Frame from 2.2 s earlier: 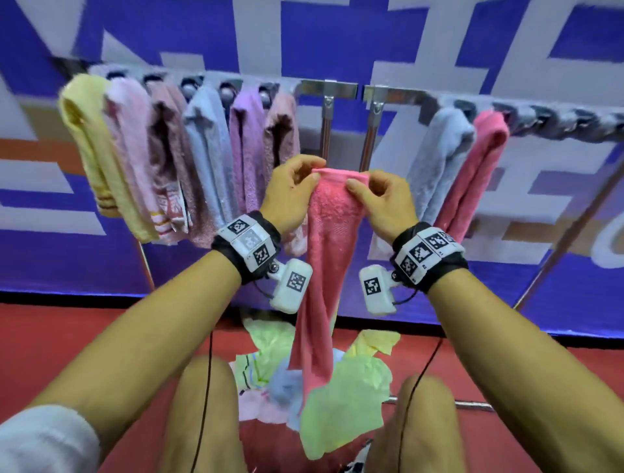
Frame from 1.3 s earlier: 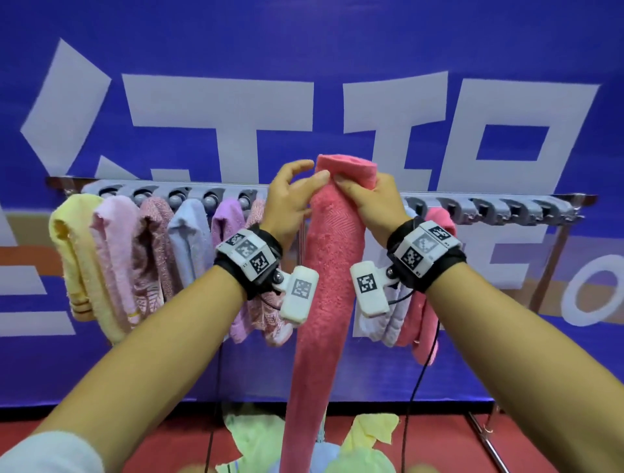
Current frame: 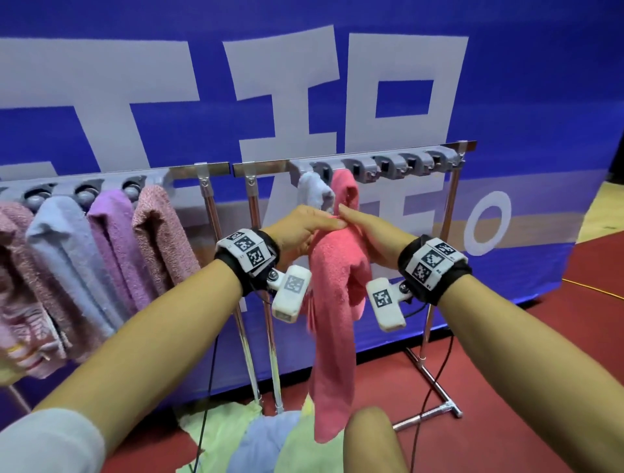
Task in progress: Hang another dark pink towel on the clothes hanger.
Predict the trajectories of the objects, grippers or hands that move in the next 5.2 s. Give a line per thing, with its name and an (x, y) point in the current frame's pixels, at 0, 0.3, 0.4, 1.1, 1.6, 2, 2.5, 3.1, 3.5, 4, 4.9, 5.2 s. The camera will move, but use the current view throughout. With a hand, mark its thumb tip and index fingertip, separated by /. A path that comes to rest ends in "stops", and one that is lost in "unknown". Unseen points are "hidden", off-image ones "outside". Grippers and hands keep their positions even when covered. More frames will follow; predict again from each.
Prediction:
dark pink towel: (336, 288) (350, 275) (360, 270) (402, 256) (402, 229) (390, 215) (392, 213) (388, 227) (391, 230) (379, 227) stops
left hand: (343, 227)/(347, 231) (359, 230)/(362, 240) (361, 233)/(367, 242) (399, 204)/(399, 203) (393, 167)/(390, 160) (392, 189)/(374, 156) (370, 174)/(375, 164) (381, 189)/(378, 170) (380, 197)/(378, 171) (366, 185)/(361, 156) (253, 318)/(249, 279) (235, 348)/(228, 310)
right hand: (334, 211)/(322, 228) (360, 209)/(366, 214) (382, 201)/(393, 200) (395, 202)/(388, 208) (402, 163)/(401, 171) (382, 146)/(381, 154) (391, 158)/(390, 155) (395, 189)/(379, 165) (390, 197)/(397, 195) (394, 176)/(382, 153) (256, 306)/(251, 265) (243, 345)/(240, 307)

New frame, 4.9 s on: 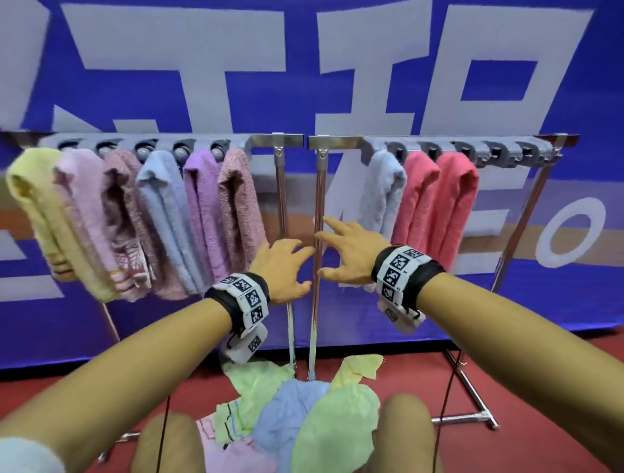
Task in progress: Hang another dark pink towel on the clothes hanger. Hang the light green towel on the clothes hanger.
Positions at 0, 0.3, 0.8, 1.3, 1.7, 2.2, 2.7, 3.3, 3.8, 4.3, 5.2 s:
light green towel: (336, 429) (336, 429) (336, 429) (336, 429) (336, 429) (347, 437) (347, 435) (345, 431) (308, 399) (286, 378) (280, 411)
left hand: (312, 282)/(311, 247) (290, 308)/(286, 273) (309, 345)/(300, 317) (294, 374)/(289, 361) (293, 390)/(289, 373) (288, 410)/(286, 398) (288, 409)/(284, 396) (288, 406)/(284, 396) (293, 387)/(286, 360) (267, 337)/(261, 346) (267, 388)/(260, 366)
right hand: (318, 271)/(316, 234) (299, 306)/(299, 272) (315, 349)/(320, 323) (315, 393)/(316, 376) (306, 431)/(309, 423) (318, 439)/(316, 438) (320, 431)/(317, 425) (308, 413)/(309, 409) (293, 354)/(296, 354) (292, 332)/(296, 329) (285, 382)/(281, 385)

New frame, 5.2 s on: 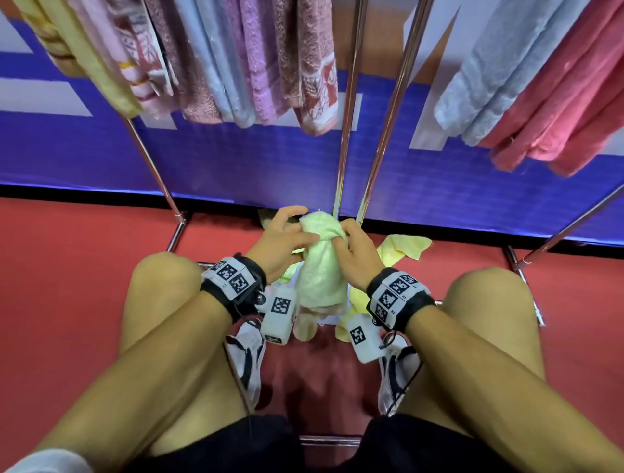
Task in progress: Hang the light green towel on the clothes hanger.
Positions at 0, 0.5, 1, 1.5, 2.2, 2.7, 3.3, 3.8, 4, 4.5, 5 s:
light green towel: (321, 268) (333, 265) (345, 269) (332, 269) (340, 273) (338, 272) (342, 268) (337, 265) (342, 261) (341, 269) (342, 270)
left hand: (316, 238)/(309, 214) (323, 239)/(320, 228) (345, 260)/(341, 260) (337, 240)/(330, 243) (307, 269)/(318, 262) (268, 274)/(273, 275) (267, 252)/(272, 254) (324, 233)/(326, 234) (340, 242)/(344, 231) (334, 237)/(335, 237) (335, 239)/(342, 240)
right hand: (336, 237)/(332, 238) (353, 228)/(348, 214) (350, 238)/(347, 221) (345, 259)/(332, 229) (364, 230)/(373, 233) (380, 226)/(391, 234) (403, 227)/(410, 236) (360, 238)/(359, 234) (356, 244)/(344, 236) (342, 250)/(340, 247) (343, 242)/(344, 250)

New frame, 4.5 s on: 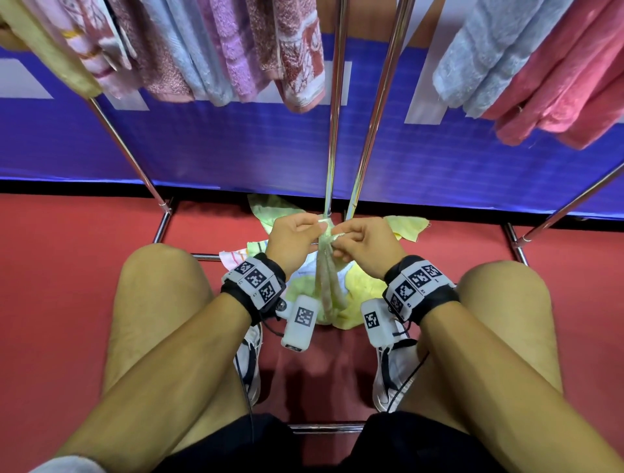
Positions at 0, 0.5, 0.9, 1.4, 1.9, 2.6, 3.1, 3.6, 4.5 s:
light green towel: (328, 271) (327, 272) (330, 274) (325, 254) (311, 243) (327, 239) (331, 254) (333, 267) (333, 269)
left hand: (324, 226)/(325, 226) (326, 228)/(333, 229) (339, 234)/(337, 232) (310, 212)/(317, 213) (269, 195)/(277, 193) (281, 197)/(284, 201) (318, 215)/(315, 220) (332, 229)/(334, 225) (328, 230)/(331, 231)
right hand: (333, 240)/(331, 237) (334, 231)/(335, 239) (333, 232)/(338, 241) (341, 253)/(351, 259) (350, 220)/(348, 222) (370, 203)/(368, 210) (358, 226)/(347, 223) (340, 229)/(339, 230) (335, 231)/(335, 231)

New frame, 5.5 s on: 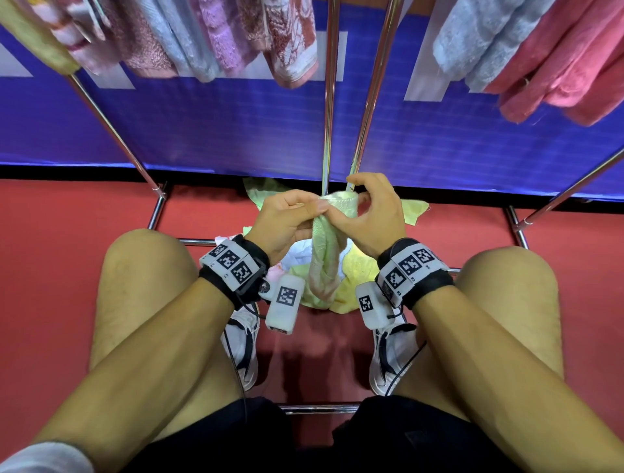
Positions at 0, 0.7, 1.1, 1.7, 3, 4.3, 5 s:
light green towel: (330, 244) (324, 239) (326, 236) (316, 174) outside outside outside
left hand: (323, 205)/(324, 205) (310, 194)/(317, 195) (316, 195)/(316, 188) (308, 13)/outside unknown
right hand: (325, 205)/(345, 182) (336, 200)/(343, 199) (334, 192)/(341, 189) (358, 33)/(377, 24) unknown

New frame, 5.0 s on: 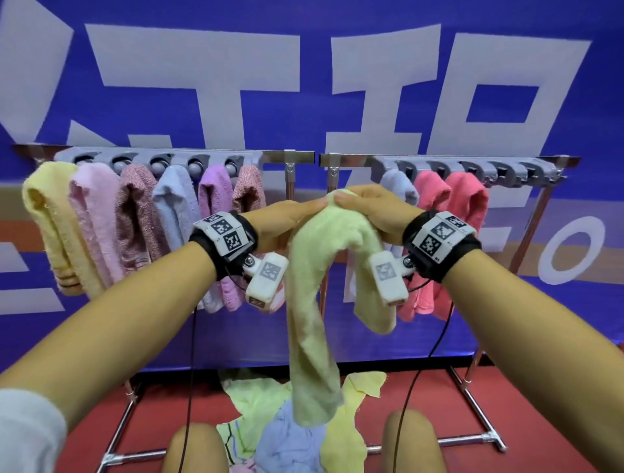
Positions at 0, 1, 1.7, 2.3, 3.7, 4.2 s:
light green towel: (314, 273) (402, 277) (508, 264) (559, 224) (502, 229) (507, 230)
left hand: (331, 203)/(332, 228) (415, 216)/(417, 235) (499, 194)/(496, 198) (526, 189)/(518, 174) (502, 186)/(504, 181) (508, 198)/(499, 190)
right hand: (335, 198)/(326, 211) (422, 210)/(406, 219) (505, 197)/(490, 206) (541, 163)/(539, 169) (504, 205)/(506, 165) (505, 208)/(496, 196)

